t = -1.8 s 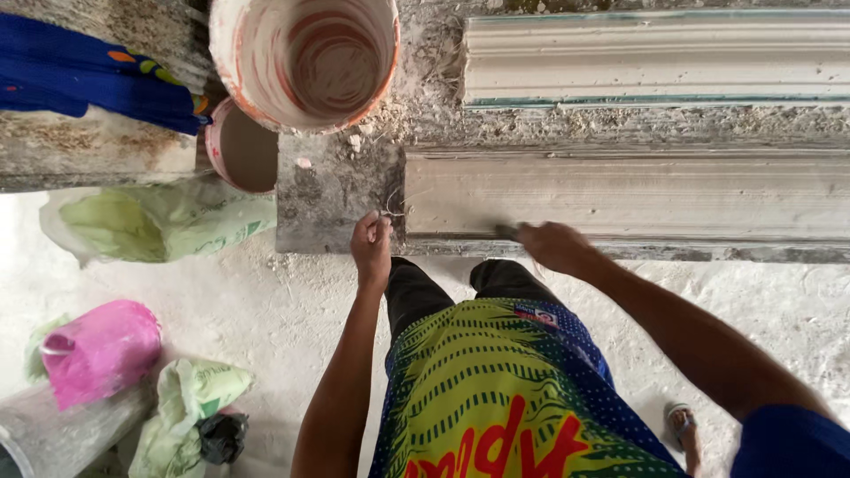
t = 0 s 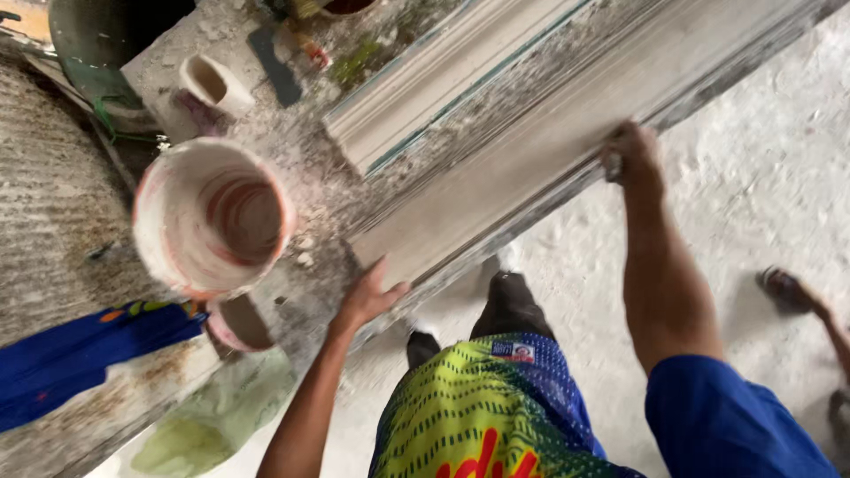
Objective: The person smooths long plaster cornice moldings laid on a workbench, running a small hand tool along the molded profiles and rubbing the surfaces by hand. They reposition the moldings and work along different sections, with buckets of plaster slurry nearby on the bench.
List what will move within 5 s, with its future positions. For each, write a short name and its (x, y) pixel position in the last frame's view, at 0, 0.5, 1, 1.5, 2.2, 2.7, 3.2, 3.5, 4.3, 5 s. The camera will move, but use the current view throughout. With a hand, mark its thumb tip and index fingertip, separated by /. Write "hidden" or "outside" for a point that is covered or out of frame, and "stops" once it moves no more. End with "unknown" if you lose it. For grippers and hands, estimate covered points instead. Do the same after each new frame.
small metal hand scraper: (612, 162) (516, 209) (722, 74) (639, 122) outside outside outside outside outside outside
left hand: (408, 284)/(386, 251) (440, 244)/(408, 217) (532, 189)/(486, 158) (531, 158)/(481, 145) (666, 87)/(597, 57) (723, 40)/(656, 25) (751, 6)/(681, 1) (748, 24)/(673, 10) outside outside
right hand: (614, 124)/(611, 129) (524, 186)/(525, 184) (719, 30)/(723, 32) (646, 88)/(644, 96) outside outside outside outside outside outside

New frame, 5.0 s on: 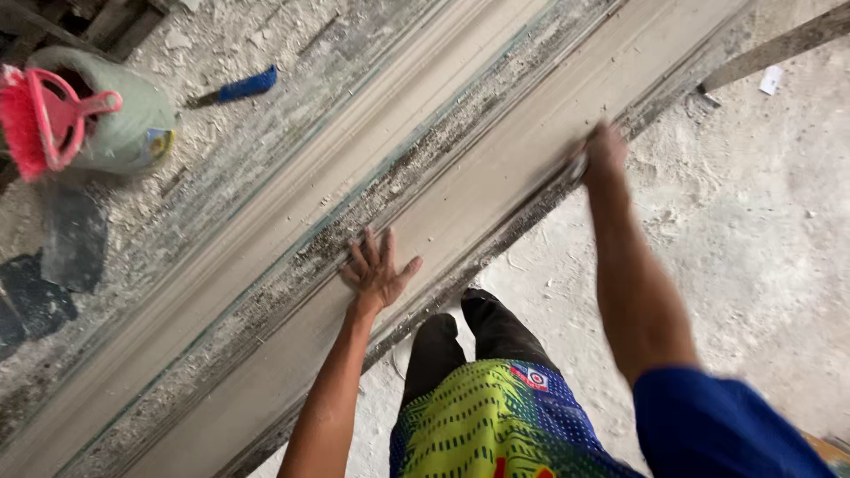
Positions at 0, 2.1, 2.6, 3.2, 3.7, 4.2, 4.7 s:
small metal hand scraper: (579, 163) (712, 52) (728, 46) (803, 3) (642, 88) (689, 70) (765, 9)
left hand: (422, 259)/(387, 225) (531, 162)/(486, 139) (527, 163)/(485, 140) (528, 156)/(485, 134) stops
right hand: (595, 122)/(578, 133) (737, 3)/(705, 27) (730, 18)/(720, 23) outside (646, 80)/(638, 85) (723, 7)/(687, 38) outside

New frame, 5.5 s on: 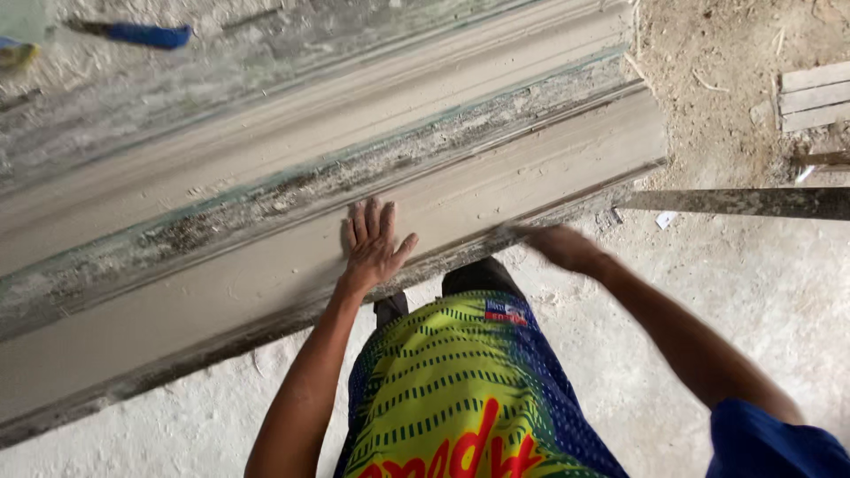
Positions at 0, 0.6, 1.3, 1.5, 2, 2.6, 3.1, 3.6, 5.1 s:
small metal hand scraper: (515, 232) (421, 261) (490, 215) (409, 241) (139, 338) outside outside outside (528, 158)
left hand: (413, 238)/(389, 206) (379, 229)/(368, 211) (330, 302)/(318, 290) (303, 303)/(287, 290) (151, 367)/(117, 359) outside outside outside (401, 240)/(357, 212)
right hand: (525, 239)/(514, 226) (439, 266)/(417, 264) (502, 227)/(487, 214) (415, 253)/(404, 241) (135, 354)/(146, 328) outside outside outside (483, 159)/(469, 147)

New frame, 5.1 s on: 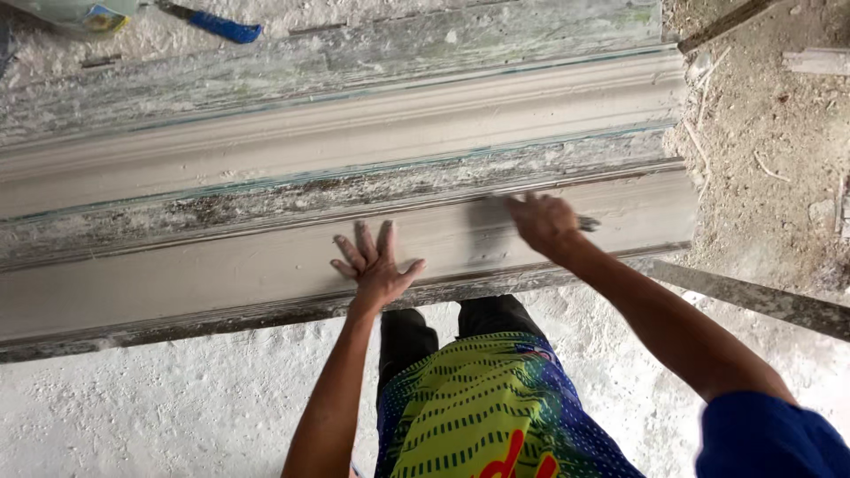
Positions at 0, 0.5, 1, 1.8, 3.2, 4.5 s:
small metal hand scraper: (564, 218) (791, 199) (752, 208) (450, 206) (516, 201) (641, 184)
left hand: (422, 265)/(387, 227) (412, 272)/(377, 235) (412, 273)/(374, 235) (423, 279)/(386, 232) (410, 277)/(370, 232) (407, 271)/(365, 229)
right hand: (520, 208)/(509, 193) (691, 183)/(713, 191) (694, 204)/(692, 185) (498, 169)/(521, 178) (587, 156)/(599, 159) (661, 180)/(638, 171)

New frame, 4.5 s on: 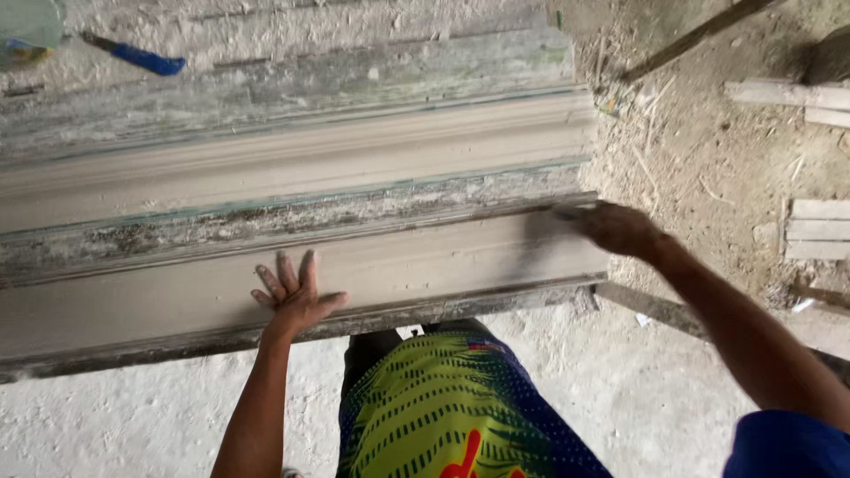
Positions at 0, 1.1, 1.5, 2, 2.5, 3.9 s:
small metal hand scraper: (571, 215) (535, 211) (363, 234) (153, 256) (393, 206) (189, 228)
left hand: (347, 299)/(308, 256) (330, 292)/(270, 261) (242, 293)/(166, 291) (221, 328)/(171, 300) (202, 314)/(153, 289) outside
right hand: (587, 212)/(569, 202) (536, 225)/(520, 215) (369, 244)/(355, 235) (143, 266)/(150, 256) (378, 216)/(384, 204) (174, 237)/(197, 225)

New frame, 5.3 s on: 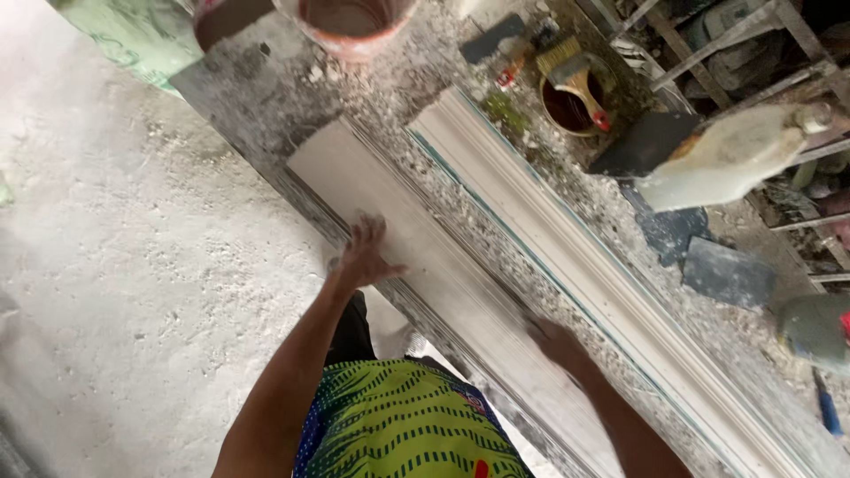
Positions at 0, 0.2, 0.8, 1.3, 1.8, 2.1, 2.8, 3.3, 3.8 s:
small metal hand scraper: (534, 323) (438, 230) (498, 293) (379, 182) (368, 175) (380, 189) (407, 219) (496, 326) (453, 307)
left hand: (408, 270)/(379, 214) (409, 281)/(386, 224) (383, 220)/(334, 165) (381, 226)/(330, 169) (377, 219)/(325, 164) (374, 223)/(322, 162) (358, 235)/(311, 178) (359, 248)/(315, 195) (353, 247)/(317, 203)
right hand: (526, 326)/(522, 313) (424, 228)/(423, 212) (485, 292)/(486, 281) (372, 185)/(381, 182) (354, 169)/(357, 161) (347, 169)/(356, 172) (413, 226)/(412, 231) (492, 320)/(499, 324) (483, 301)/(470, 295)

